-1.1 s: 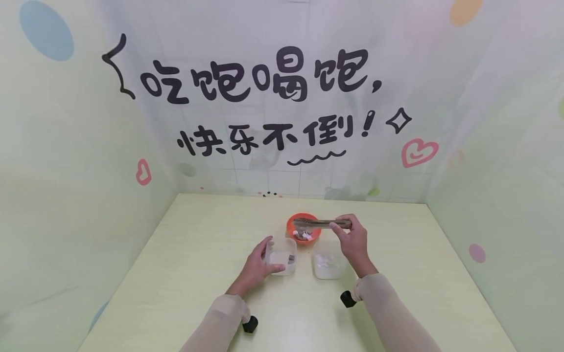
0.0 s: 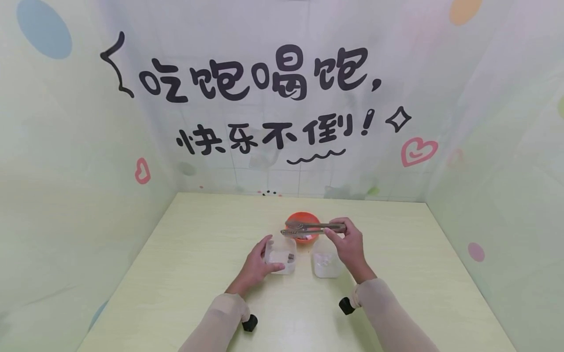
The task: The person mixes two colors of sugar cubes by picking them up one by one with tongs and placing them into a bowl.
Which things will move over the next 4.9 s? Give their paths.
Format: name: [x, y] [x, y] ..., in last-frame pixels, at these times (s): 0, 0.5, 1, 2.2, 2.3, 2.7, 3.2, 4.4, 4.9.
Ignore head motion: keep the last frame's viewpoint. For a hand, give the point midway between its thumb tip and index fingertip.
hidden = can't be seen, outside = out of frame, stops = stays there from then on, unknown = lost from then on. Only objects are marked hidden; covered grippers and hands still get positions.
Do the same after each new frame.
metal tongs: [313, 229] [304, 239] [301, 241] [297, 245] stops
right hand: [320, 226] [307, 234] [301, 236] [291, 241] stops

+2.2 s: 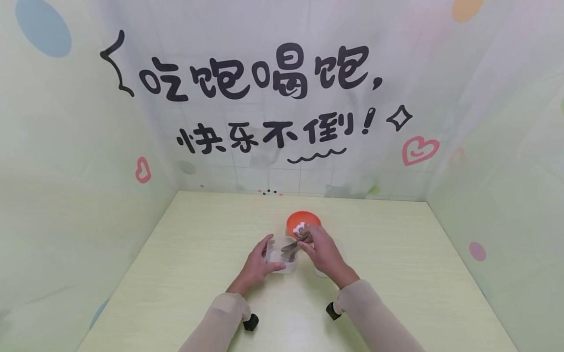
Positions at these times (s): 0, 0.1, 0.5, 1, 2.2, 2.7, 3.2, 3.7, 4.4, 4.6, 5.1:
metal tongs: [297, 244] [297, 244] [297, 245] [297, 245] [297, 243] [296, 244] [298, 245] [302, 239] [310, 231] [313, 228] [320, 225]
right hand: [292, 240] [292, 240] [292, 240] [291, 240] [292, 239] [291, 241] [296, 239] [302, 235] [315, 227] [319, 224] [325, 223]

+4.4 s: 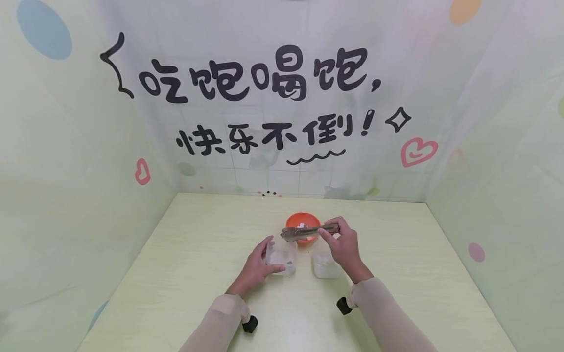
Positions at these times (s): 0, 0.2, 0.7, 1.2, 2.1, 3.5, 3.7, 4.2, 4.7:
metal tongs: [309, 232] [313, 229] [319, 226] [321, 226] [305, 241] [298, 249] stops
right hand: [314, 228] [318, 226] [324, 224] [325, 224] [309, 234] [296, 242] stops

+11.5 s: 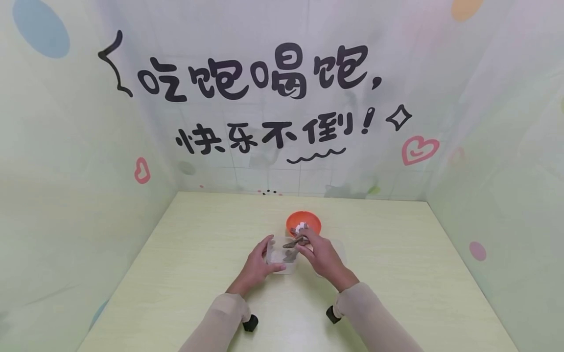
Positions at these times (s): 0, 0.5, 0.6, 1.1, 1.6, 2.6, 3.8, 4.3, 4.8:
metal tongs: [296, 244] [297, 245] [297, 244] [299, 242] [297, 244] [296, 244] [307, 235] [313, 229] [321, 224]
right hand: [288, 242] [291, 240] [291, 239] [297, 235] [294, 238] [292, 237] [309, 229] [318, 223] [324, 219]

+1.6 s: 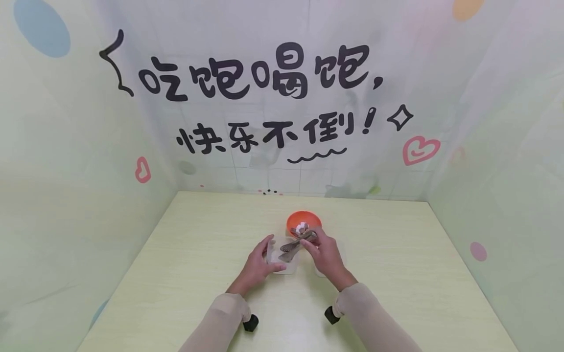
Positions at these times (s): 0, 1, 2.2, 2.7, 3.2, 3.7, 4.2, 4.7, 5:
metal tongs: [298, 243] [296, 244] [308, 235] [314, 229] [322, 224] [325, 224] [315, 229] [307, 237] [301, 243]
right hand: [295, 238] [293, 237] [310, 229] [319, 223] [325, 219] [329, 219] [319, 223] [308, 230] [300, 236]

